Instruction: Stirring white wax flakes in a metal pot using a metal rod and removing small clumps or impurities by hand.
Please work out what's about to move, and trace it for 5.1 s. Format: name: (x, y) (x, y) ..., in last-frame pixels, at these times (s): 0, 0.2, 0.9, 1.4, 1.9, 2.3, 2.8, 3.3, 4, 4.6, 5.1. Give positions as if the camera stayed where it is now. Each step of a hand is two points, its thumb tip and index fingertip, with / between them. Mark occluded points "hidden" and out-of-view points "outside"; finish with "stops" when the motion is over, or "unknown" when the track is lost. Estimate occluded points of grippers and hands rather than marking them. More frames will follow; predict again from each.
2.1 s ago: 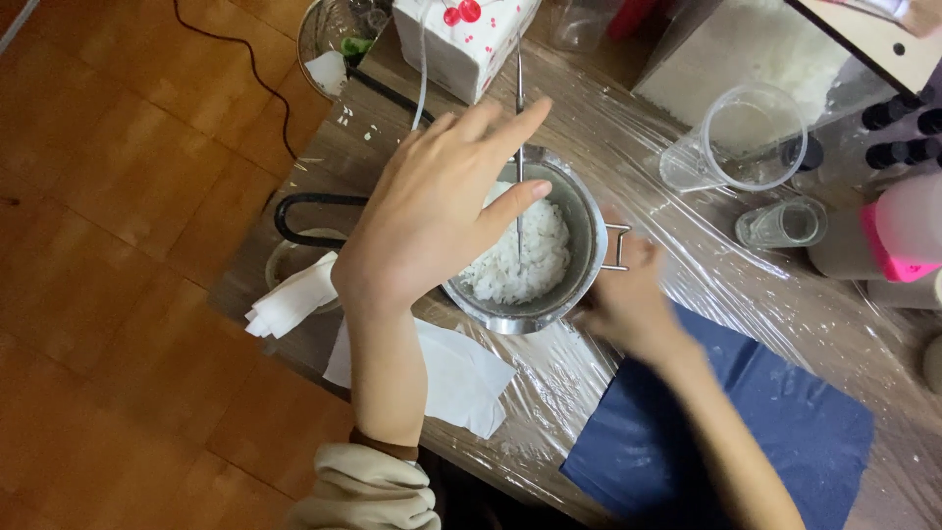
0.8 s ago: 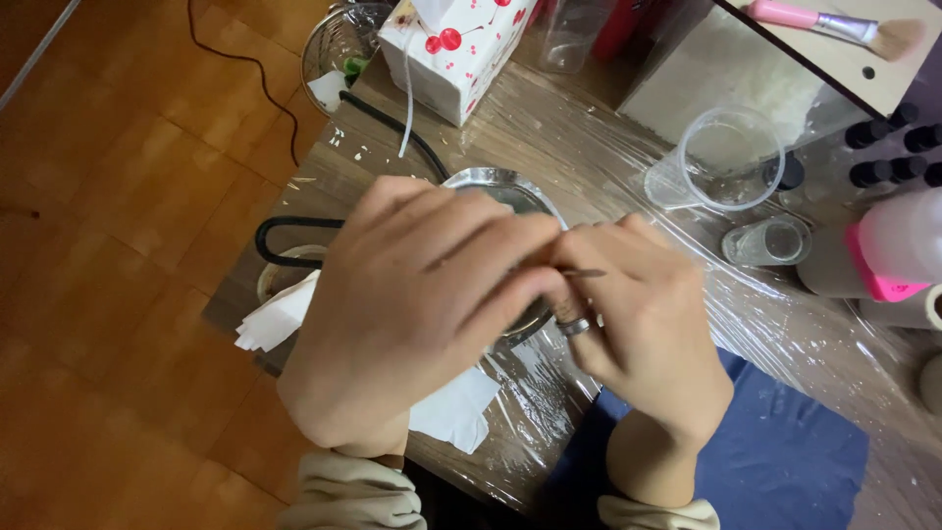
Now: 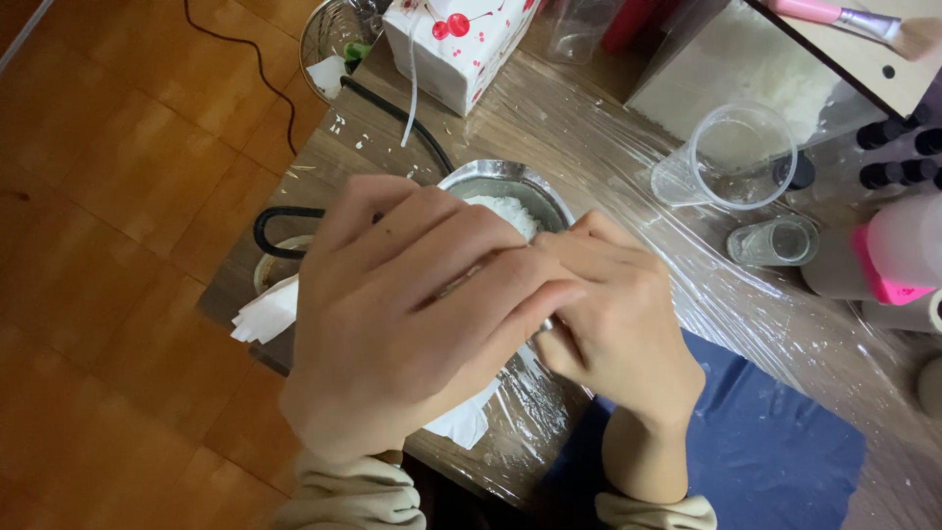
left hand: (579, 241)/(528, 283) (574, 240)/(557, 282) (559, 254)/(568, 310) (579, 257)/(512, 300) (525, 230)/(527, 288) (556, 261)/(551, 300) (567, 279)/(552, 318) (562, 251)/(545, 296) (584, 279)/(556, 271) (571, 280)/(548, 272) (580, 269)/(559, 258)
right hand: (541, 281)/(545, 308) (541, 296)/(543, 285) (555, 322)/(529, 299) (535, 286)/(539, 307) (564, 270)/(549, 289) (546, 266)/(523, 295) (507, 318)/(531, 326) (509, 293)/(512, 301) (540, 295)/(530, 300) (543, 299)/(503, 268) (582, 299)/(561, 288)

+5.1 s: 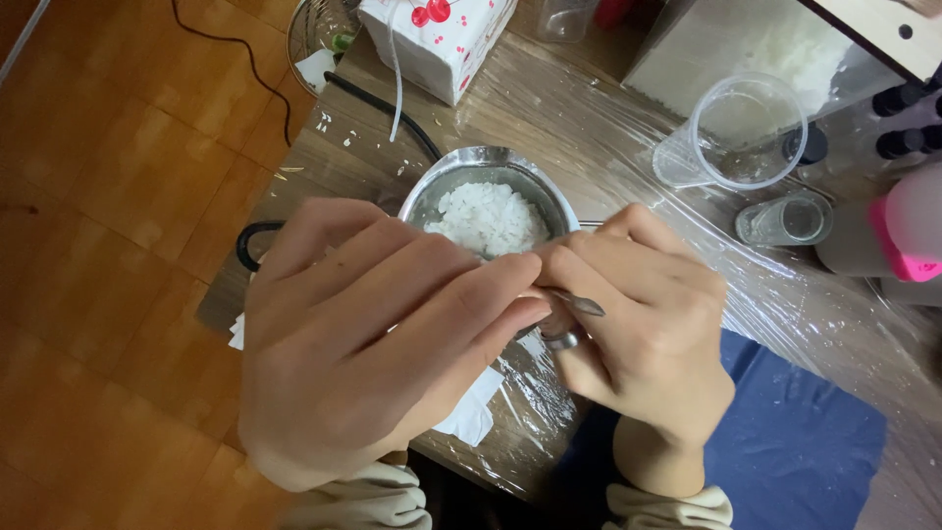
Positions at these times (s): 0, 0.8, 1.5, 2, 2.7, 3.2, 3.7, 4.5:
thin metal stirring rod: (548, 291) hidden hidden hidden hidden (592, 235) (578, 262) (548, 249)
left hand: (551, 275)/(528, 265) (574, 271)/(504, 289) (554, 254)/(473, 296) (544, 248)/(466, 296) (545, 268)/(502, 291) (456, 194)/(413, 156) (391, 208)/(390, 228) (399, 209)/(404, 225)
right hand: (558, 306)/(542, 290) (557, 292)/(571, 294) (540, 310)/(570, 335) (541, 306)/(575, 336) (524, 356)/(548, 288) (580, 220)/(578, 237) (557, 252)/(550, 267) (544, 247)/(524, 248)

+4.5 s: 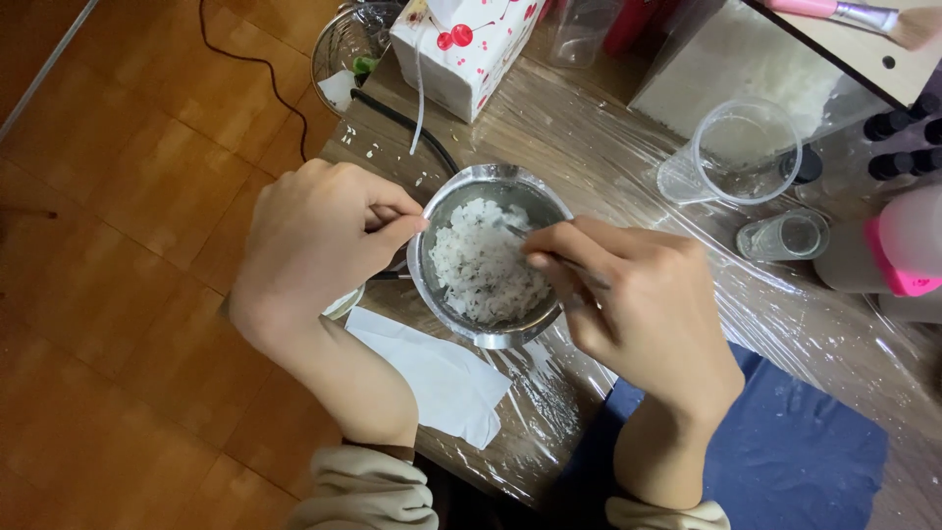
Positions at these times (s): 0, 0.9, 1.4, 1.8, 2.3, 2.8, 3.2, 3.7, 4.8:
thin metal stirring rod: (553, 255) (553, 285) (532, 272) (531, 277) (542, 279) (558, 323) (547, 315) (521, 314) (578, 296)
left hand: (416, 217)/(419, 232) (416, 204)/(414, 226) (485, 208)/(485, 193) (448, 199)/(494, 214) (443, 207)/(488, 225) (462, 207)/(440, 158) (440, 208)/(435, 211) (435, 202)/(434, 210) (448, 196)/(443, 183)
right hand: (549, 252)/(531, 254) (543, 277)/(530, 287) (527, 268)/(516, 273) (517, 280)/(509, 285) (529, 277)/(513, 290) (533, 321)/(523, 330) (521, 316)/(515, 324) (503, 314)/(492, 320) (558, 290)/(555, 306)

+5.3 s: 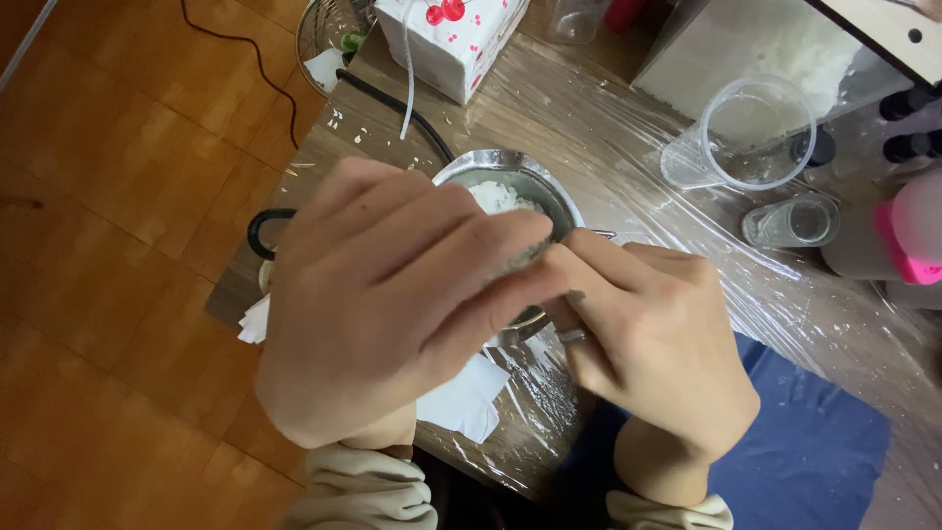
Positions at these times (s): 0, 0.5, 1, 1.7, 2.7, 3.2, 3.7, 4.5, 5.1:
thin metal stirring rod: (556, 289) (554, 307) (531, 307) (548, 289) (573, 266) (596, 262) (554, 284) (608, 279) (658, 275)
left hand: (574, 262)/(525, 239) (564, 271)/(533, 243) (547, 259)/(527, 237) (548, 251)/(519, 241) (543, 242)/(519, 240) (533, 231)/(512, 242) (518, 229)/(513, 234) (591, 282)/(552, 258) (533, 252)/(531, 221)
right hand: (562, 297)/(565, 298) (543, 307)/(556, 317) (532, 305)/(531, 313) (550, 279)/(548, 297) (572, 256)/(560, 270) (584, 248)/(570, 265) (541, 275)/(545, 291) (602, 269)/(579, 287) (649, 265)/(609, 274)

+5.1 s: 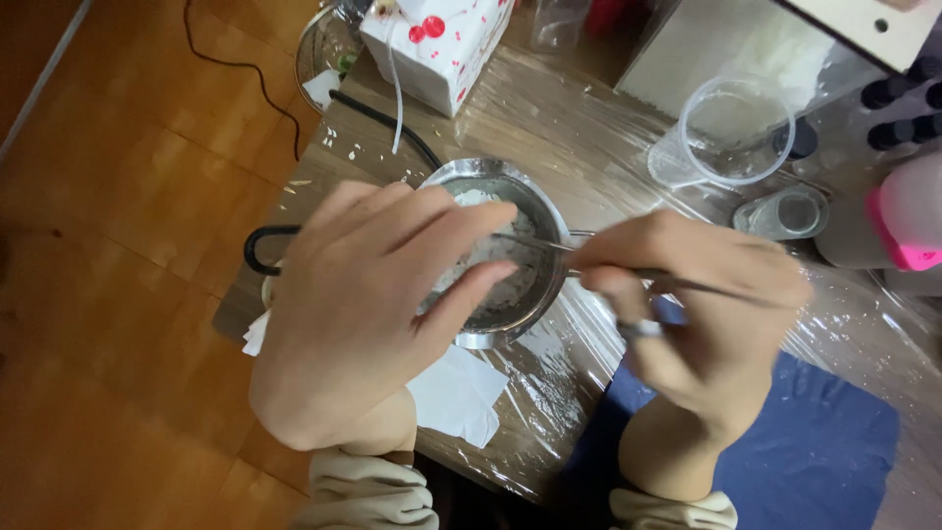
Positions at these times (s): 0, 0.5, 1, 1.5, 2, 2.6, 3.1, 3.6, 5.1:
thin metal stirring rod: (618, 266) (717, 183) (709, 193) (698, 205) (695, 216) (547, 235) (563, 231) (578, 230) (538, 261)
left hand: (504, 252)/(500, 222) (520, 261)/(508, 204) (508, 251)/(484, 242) (526, 239)/(504, 236) (502, 249)/(477, 254) (477, 218)/(490, 205) (419, 210)/(401, 205) (420, 212)/(408, 224) (411, 207)/(403, 229)
right hand: (605, 257)/(576, 269) (816, 150)/(728, 173) (823, 161)/(741, 175) (784, 182)/(705, 186) (756, 198)/(693, 206) (526, 237)/(512, 244) (549, 210)/(526, 226) (569, 214)/(559, 234) (540, 250)/(523, 260)

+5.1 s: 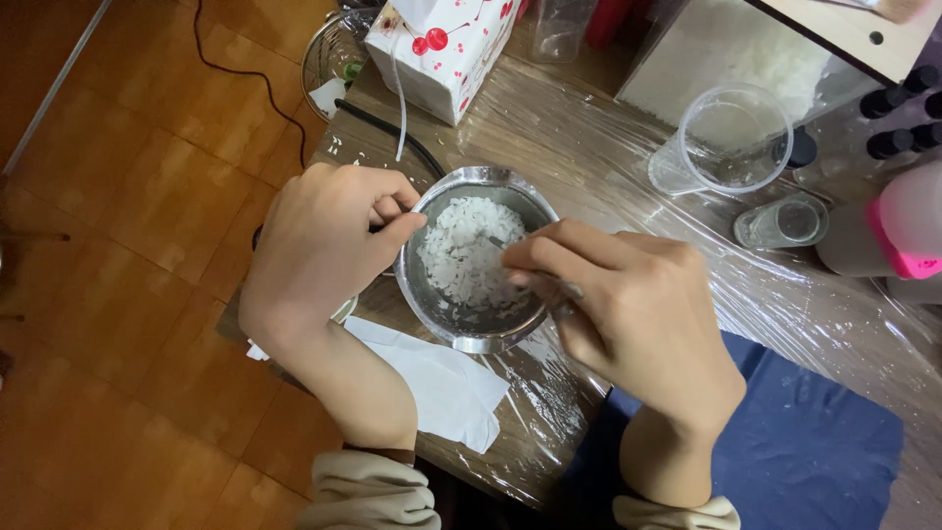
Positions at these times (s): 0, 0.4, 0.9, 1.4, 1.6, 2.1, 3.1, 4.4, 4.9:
thin metal stirring rod: (533, 272) (559, 268) (560, 330) (520, 329) (512, 325) (491, 314) hidden (514, 263) (504, 273)
left hand: (411, 218)/(403, 240) (411, 215)/(401, 240) (415, 214)/(407, 236) (421, 208)/(410, 234) (429, 204)/(423, 189) (397, 299)/(398, 327) (497, 290)/(458, 296) (429, 247)/(471, 236) (483, 266)/(490, 249)
right hand: (534, 262)/(518, 271) (544, 260)/(538, 271) (564, 313)/(542, 323) (558, 318)/(504, 310) (494, 318)/(500, 306) (555, 298)/(525, 306) (479, 315)/(475, 302) (542, 258)/(508, 261) (560, 285)/(521, 280)

